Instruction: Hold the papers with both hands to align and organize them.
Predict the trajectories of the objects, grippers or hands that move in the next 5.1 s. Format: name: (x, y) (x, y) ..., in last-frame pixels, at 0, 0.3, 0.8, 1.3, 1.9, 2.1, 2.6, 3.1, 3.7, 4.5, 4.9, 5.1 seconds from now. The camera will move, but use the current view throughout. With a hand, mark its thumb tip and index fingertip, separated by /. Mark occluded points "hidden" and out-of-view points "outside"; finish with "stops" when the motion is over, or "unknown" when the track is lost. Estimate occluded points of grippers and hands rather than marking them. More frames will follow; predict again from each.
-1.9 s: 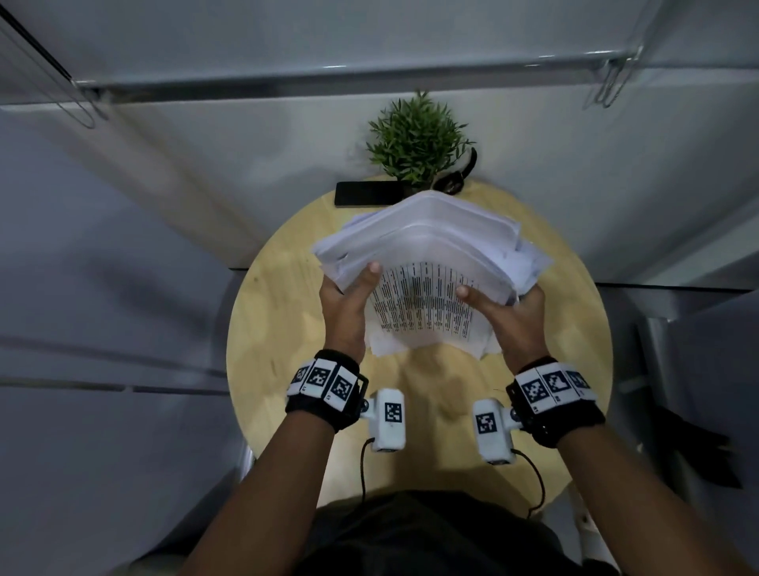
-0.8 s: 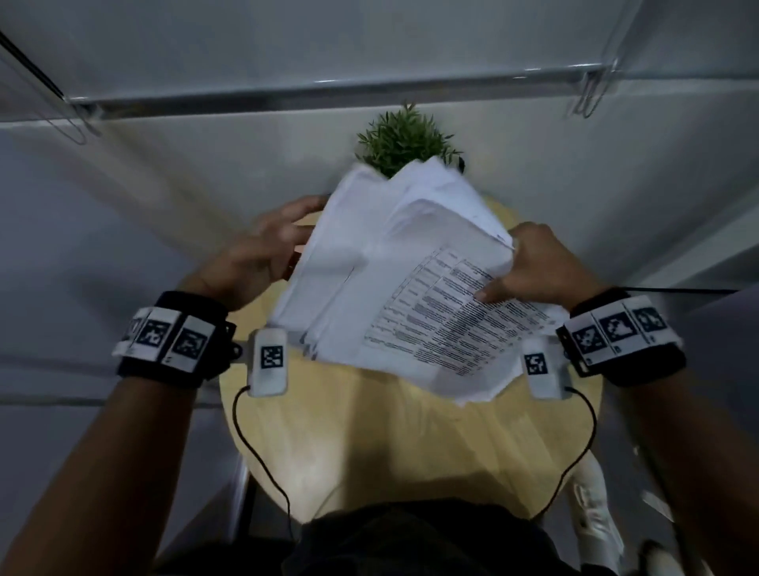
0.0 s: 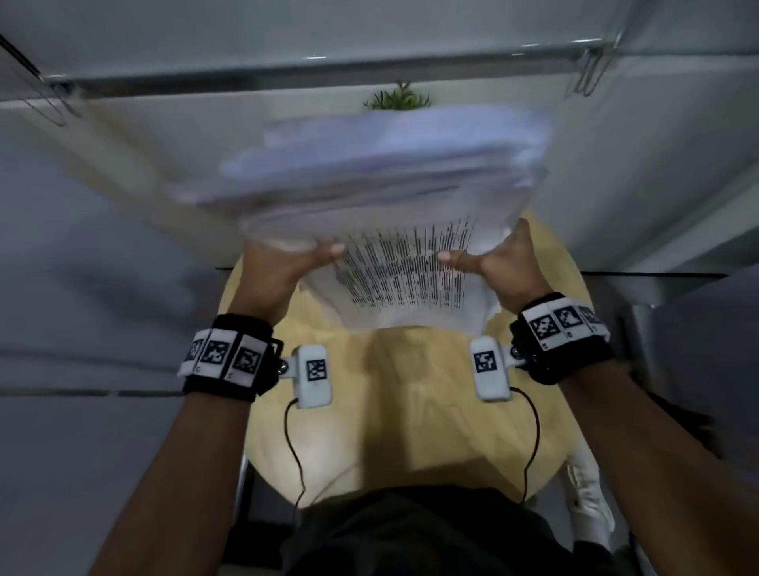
stack of printed white papers: (391, 220) (388, 254) (401, 255) (402, 258) (404, 263) (402, 266) (409, 252) (388, 262) (386, 253) (407, 269) (400, 279) (399, 277)
left hand: (351, 252)/(327, 246) (356, 284)/(330, 252) (346, 232)/(335, 225) (313, 219)/(327, 244) (333, 223)/(336, 237) (319, 221)/(328, 243) (351, 250)/(340, 224) (337, 252)/(317, 230) (311, 277)/(306, 260) (351, 291)/(334, 274) (337, 290)/(323, 276) (309, 266)/(314, 281)
right hand: (442, 254)/(469, 224) (425, 294)/(437, 268) (452, 213)/(458, 225) (462, 224)/(460, 225) (464, 209)/(464, 228) (465, 216)/(471, 224) (441, 260)/(458, 253) (476, 241)/(512, 196) (447, 280)/(456, 266) (456, 291)/(469, 276) (457, 295)/(468, 279) (471, 268)/(470, 269)

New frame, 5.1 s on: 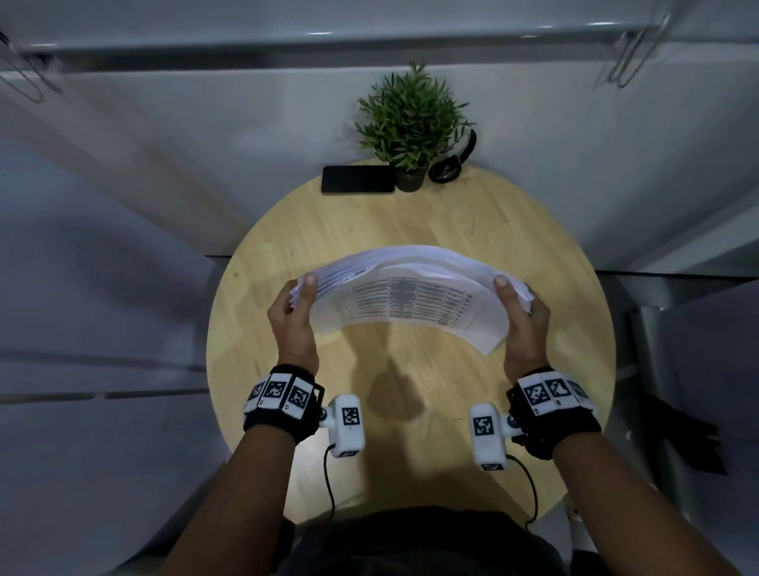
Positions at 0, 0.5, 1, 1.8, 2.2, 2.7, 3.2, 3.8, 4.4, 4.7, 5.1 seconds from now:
left hand: (311, 274)/(317, 290) (327, 276)/(320, 274) (328, 277)/(318, 274) (316, 262)/(313, 290) (295, 258)/(307, 299) (288, 254)/(301, 292) (289, 261)/(315, 277) (276, 276)/(314, 277) (338, 303)/(324, 288) (310, 267)/(314, 277) (304, 257)/(307, 283)
right hand: (491, 281)/(489, 281) (493, 279)/(495, 278) (488, 286)/(498, 280) (493, 283)/(491, 282) (502, 272)/(503, 299) (501, 267)/(501, 301) (498, 272)/(494, 282) (469, 309)/(489, 287) (475, 303)/(491, 286) (475, 314)/(489, 300) (474, 312)/(491, 286)

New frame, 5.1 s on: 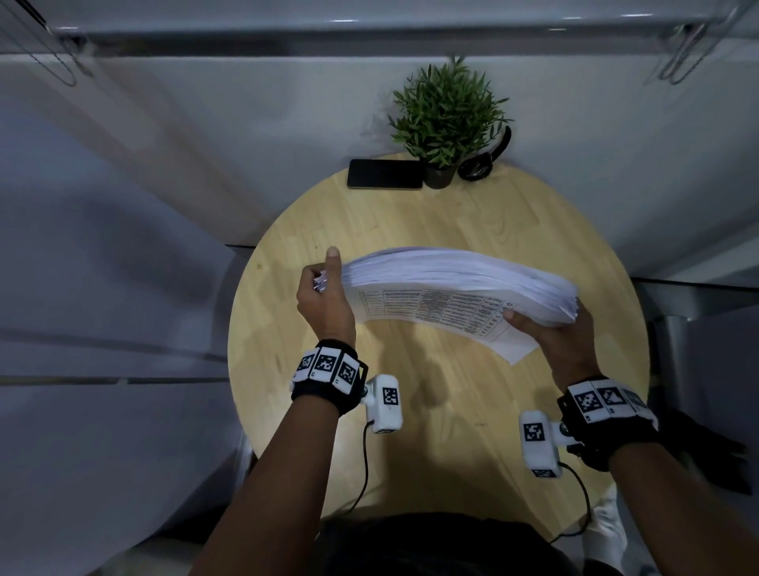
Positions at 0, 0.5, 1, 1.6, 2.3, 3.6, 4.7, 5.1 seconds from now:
stack of printed white papers: (448, 293) (444, 294) (443, 291) (445, 294) (442, 292) (459, 297) (467, 304) (466, 304)
left hand: (335, 253)/(336, 279) (344, 250)/(339, 278) (357, 259)/(344, 270) (358, 261)/(346, 269) (359, 266)/(348, 271) (356, 295)/(375, 266) (355, 290)/(359, 286) (355, 291)/(359, 287)
right hand: (507, 316)/(526, 291) (544, 267)/(548, 301) (532, 263)/(546, 272) (548, 307)/(546, 291) (549, 264)/(550, 276) (559, 288)/(565, 286) (572, 308)/(569, 295) (562, 319)/(547, 311)

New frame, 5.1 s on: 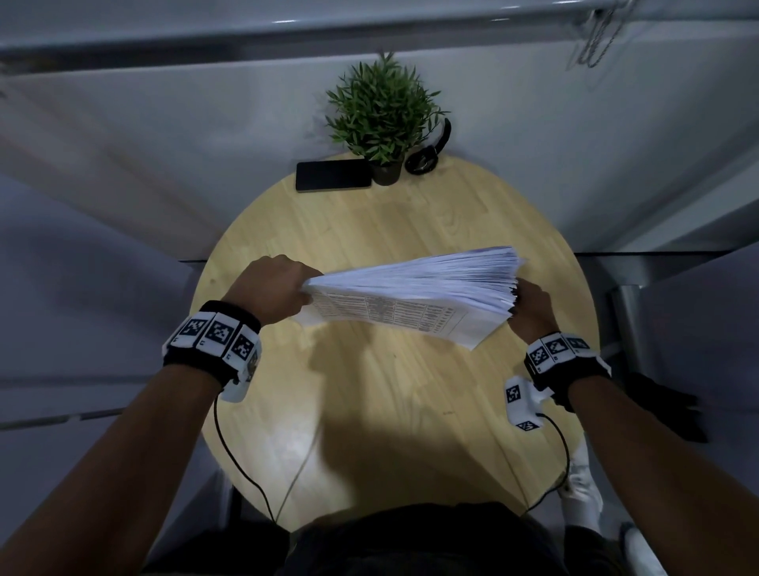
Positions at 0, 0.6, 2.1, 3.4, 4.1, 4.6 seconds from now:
stack of printed white papers: (417, 297) (417, 301) (395, 294) (416, 409) (406, 312) (405, 288)
left hand: (304, 296)/(309, 292) (303, 299)/(302, 300) (301, 295)/(302, 274) (358, 406)/(346, 375) (336, 344)/(323, 319) (325, 316)/(318, 302)
right hand: (511, 302)/(498, 295) (506, 322)/(501, 302) (458, 304)/(469, 284) (471, 401)/(477, 386) (469, 341)/(483, 316) (482, 328)/(490, 319)

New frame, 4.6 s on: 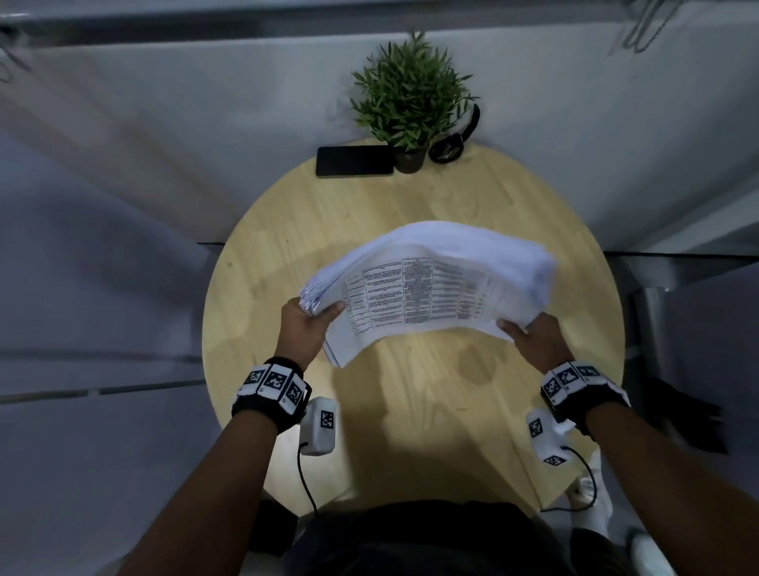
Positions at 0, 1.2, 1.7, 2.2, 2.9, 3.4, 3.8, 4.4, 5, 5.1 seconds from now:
stack of printed white papers: (425, 280) (420, 260) (418, 264) (422, 267) (424, 266) (428, 251) (422, 265) stops
left hand: (342, 306)/(336, 291) (375, 286)/(358, 247) (377, 254)/(367, 242) (383, 275)/(360, 246) (385, 272)/(363, 240) (384, 255)/(379, 233) (359, 231)/(350, 220) (350, 202)/(353, 230) (388, 282)/(368, 246) (390, 276)/(373, 244)
right hand: (501, 325)/(510, 316) (461, 293)/(461, 267) (454, 269)/(468, 243) (458, 273)/(482, 215) (463, 272)/(467, 244) (460, 263)/(481, 234) (460, 270)/(480, 242) (523, 210)/(482, 219) (448, 286)/(460, 259) (447, 279)/(461, 255)

